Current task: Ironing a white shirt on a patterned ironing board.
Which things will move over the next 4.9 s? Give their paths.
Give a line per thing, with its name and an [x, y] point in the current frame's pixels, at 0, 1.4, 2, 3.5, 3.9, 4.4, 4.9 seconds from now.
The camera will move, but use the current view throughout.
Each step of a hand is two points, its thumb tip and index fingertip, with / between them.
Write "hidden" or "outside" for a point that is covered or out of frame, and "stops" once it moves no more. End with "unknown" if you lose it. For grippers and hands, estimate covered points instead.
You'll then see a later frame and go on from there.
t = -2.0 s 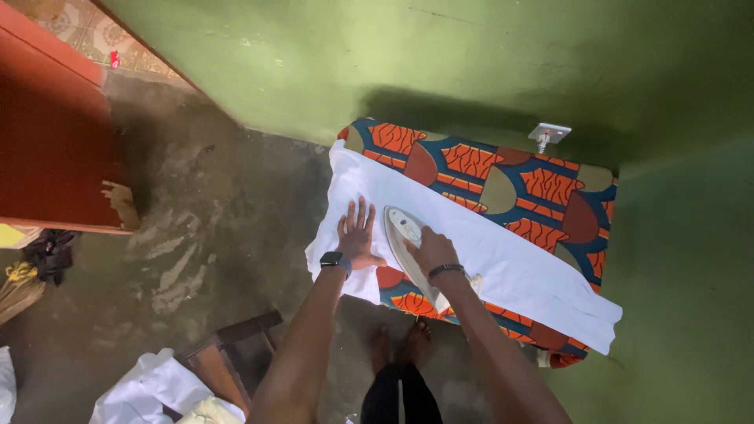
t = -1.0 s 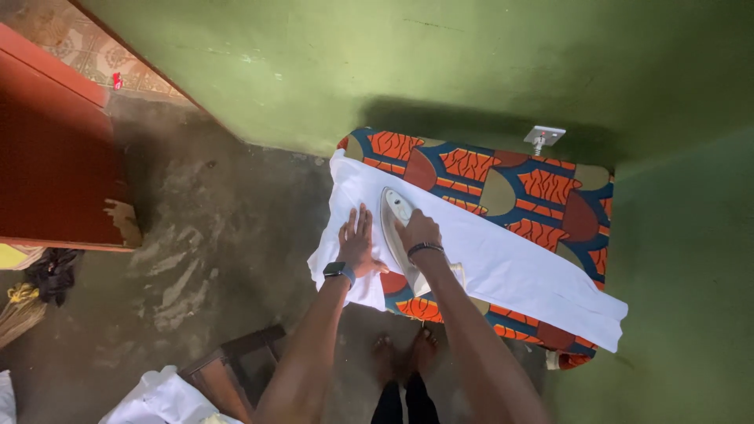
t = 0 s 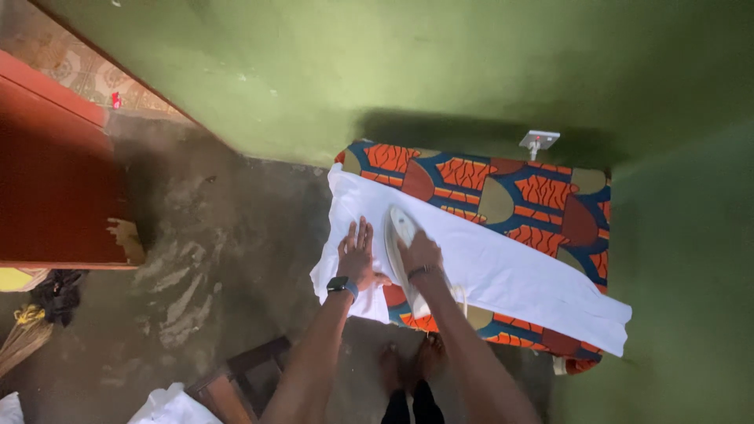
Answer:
white electric iron: [409, 257] [426, 250] [425, 276] [411, 290] [437, 276] [433, 283] [438, 291]
left hand: [387, 286]/[366, 224] [382, 288]/[363, 229] [405, 249]/[418, 217] [406, 264]/[435, 242] [406, 264]/[435, 243] [414, 263]/[442, 238] [418, 255]/[448, 235]
right hand: [398, 242]/[418, 242] [416, 235]/[435, 241] [430, 257]/[439, 276] [421, 279]/[422, 299] [451, 263]/[452, 284] [442, 270]/[444, 291] [445, 274]/[444, 294]

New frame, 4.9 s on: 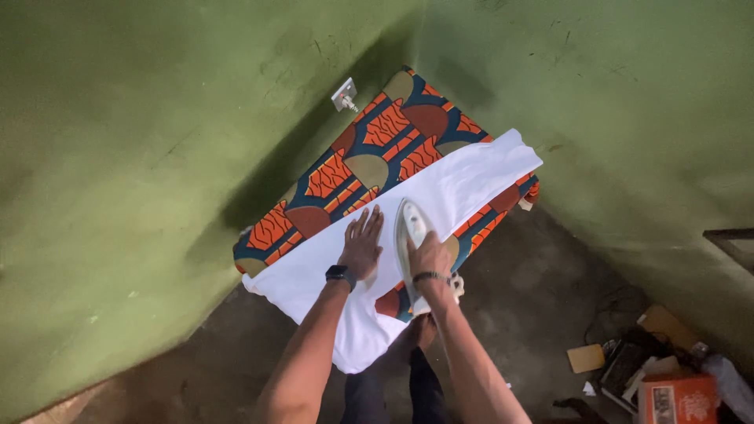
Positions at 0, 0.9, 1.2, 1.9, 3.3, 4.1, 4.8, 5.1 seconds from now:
white electric iron: [418, 253] [438, 246] [443, 231] [460, 226] [514, 185] [479, 193] [487, 148] [482, 155]
white shirt: [390, 230] [390, 230] [390, 230] [390, 230] [407, 214] [414, 198] [430, 182] [430, 182]
left hand: [380, 248]/[380, 212] [380, 252]/[378, 214] [382, 251]/[380, 214] [477, 226]/[464, 203] [519, 189]/[511, 162] [478, 196]/[469, 177] [492, 146]/[487, 131] [487, 157]/[484, 135]
right hand: [408, 239]/[424, 250] [430, 235]/[449, 236] [440, 207]/[457, 222] [502, 201]/[504, 209] [523, 168]/[523, 169] [524, 159]/[525, 166] [513, 165]/[562, 154] [513, 171]/[516, 137]

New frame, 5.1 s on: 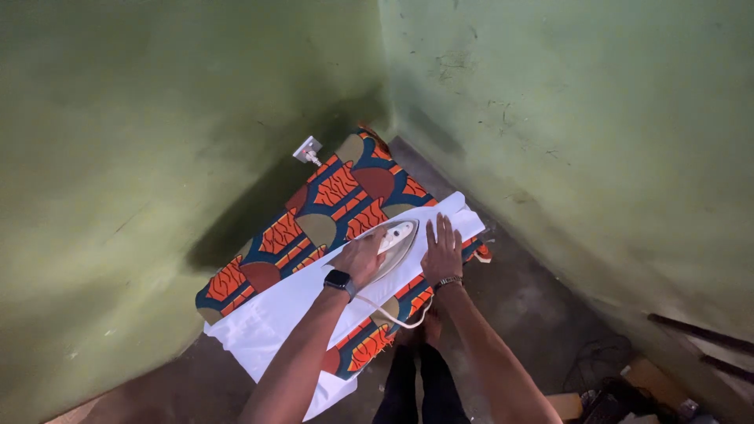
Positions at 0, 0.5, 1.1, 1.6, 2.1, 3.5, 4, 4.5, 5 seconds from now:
white electric iron: [379, 251] [385, 248] [385, 242] [387, 242] [369, 245] [289, 282] [323, 292] [302, 342] [274, 326]
white shirt: [324, 279] [323, 280] [321, 280] [325, 282] [313, 286] [303, 307] stops
left hand: [383, 253]/[382, 231] [390, 250]/[389, 229] [388, 248]/[390, 226] [391, 244]/[390, 224] [373, 248]/[368, 230] [287, 275]/[267, 263] [313, 295]/[306, 289] [276, 350]/[241, 343] [271, 370]/[254, 338]
right hand: [430, 251]/[430, 219] [445, 222]/[451, 199] [459, 200]/[467, 200] [456, 197]/[463, 198] [456, 194]/[466, 193] [355, 265]/[364, 227] [310, 280]/[319, 269] [286, 343]/[289, 315] [257, 326]/[259, 299]

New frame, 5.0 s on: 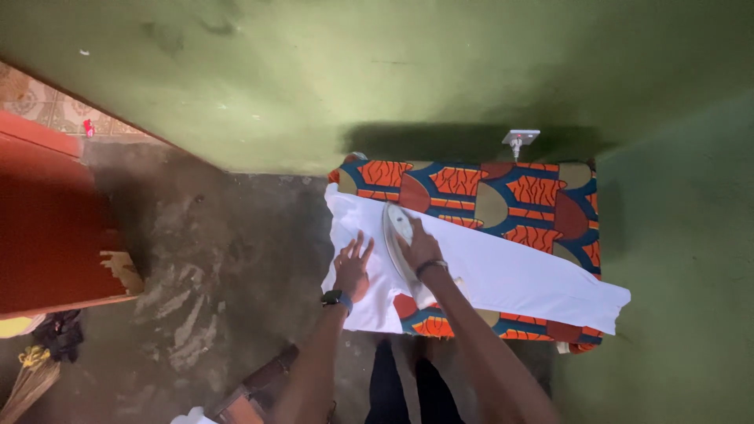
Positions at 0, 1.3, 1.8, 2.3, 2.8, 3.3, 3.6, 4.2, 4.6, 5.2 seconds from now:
white electric iron: [406, 250] [376, 241] [369, 235] [359, 221] [358, 231] [347, 221] [356, 259] [345, 250] [347, 261] [353, 254]
white shirt: [457, 261] [432, 245] [429, 244] [432, 244] [430, 250] [429, 254] [428, 260] [426, 259] [434, 264] [436, 263]
left hand: [360, 273]/[372, 239] [326, 186]/[326, 181] [339, 192]/[336, 184] [338, 179]/[340, 182] [325, 231]/[328, 233] [328, 273]/[328, 277] [321, 272]/[320, 276] [328, 284]/[322, 280] stops
right hand: [397, 237]/[412, 219] [366, 236]/[380, 219] [358, 230]/[371, 212] [348, 215]/[363, 198] [344, 227]/[361, 208] [335, 211]/[352, 191] [345, 251]/[366, 236] [332, 242]/[352, 227] [341, 249]/[365, 238] [348, 246]/[372, 235]

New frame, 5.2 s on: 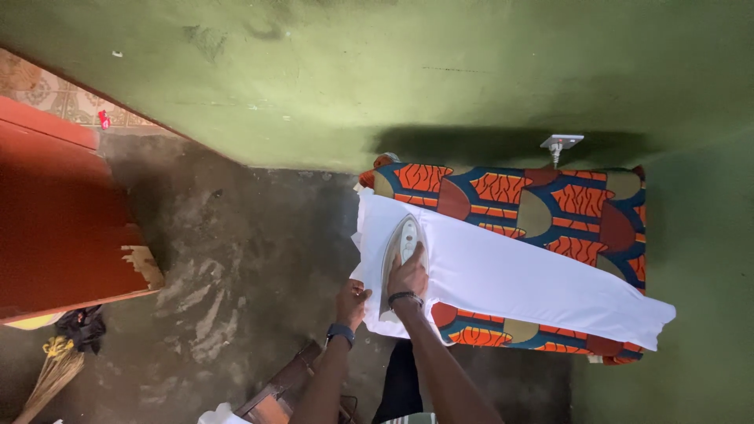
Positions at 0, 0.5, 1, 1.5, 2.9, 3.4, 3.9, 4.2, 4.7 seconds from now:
white electric iron: [402, 264] [414, 250] [454, 256] [456, 258] [491, 282] [593, 316] outside [671, 197] [626, 192]
white shirt: [481, 270] [500, 267] stops
left hand: [373, 290]/[363, 286] [371, 277]/[361, 257] [402, 233]/[418, 204] [404, 231]/[420, 207] [358, 298]/[357, 299] [493, 303]/[479, 272] [501, 303]/[488, 270] [503, 306]/[483, 273] [500, 305]/[475, 270]
right hand: [397, 255]/[421, 243] [400, 238]/[418, 218] [450, 244]/[468, 225] [449, 248]/[462, 225] [486, 272]/[499, 248] [591, 313]/[608, 295] outside [686, 221]/[702, 201] [644, 221]/[654, 202]

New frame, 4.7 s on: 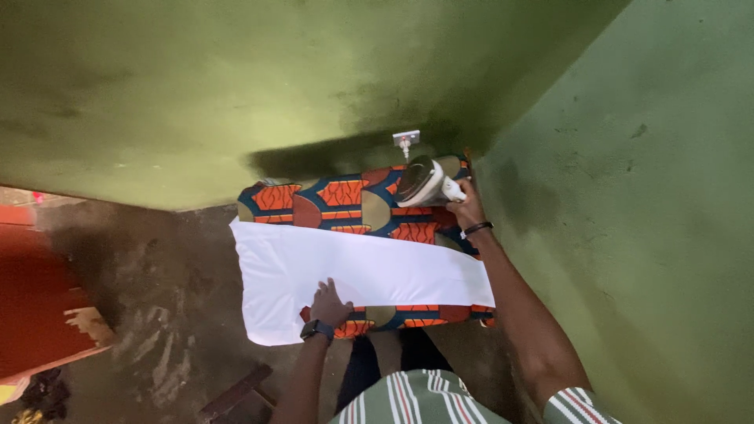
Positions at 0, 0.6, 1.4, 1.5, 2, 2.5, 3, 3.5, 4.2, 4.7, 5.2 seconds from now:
white electric iron: [428, 184] [422, 199] stops
white shirt: [348, 269] [342, 285] [270, 328] [260, 344] [199, 381] [102, 306] [306, 293] [326, 286] [329, 290] [334, 289] [335, 294]
left hand: [352, 303]/[328, 276] [273, 253]/[274, 230] [176, 319]/[180, 303] [162, 348]/[164, 325] [51, 371]/[41, 357] outside [219, 327]/[225, 314] [236, 340]/[245, 321] [306, 349]/[298, 324] [309, 354]/[289, 330] [301, 352]/[290, 334]
right hand: [448, 205]/[451, 187] [452, 298]/[461, 270] [445, 328]/[450, 318] [443, 333]/[453, 321] [413, 361]/[421, 339] [415, 265]/[420, 266] [474, 277]/[474, 275] [489, 312]/[513, 298] [441, 312]/[459, 294] [429, 336]/[435, 305] [443, 223]/[476, 203]

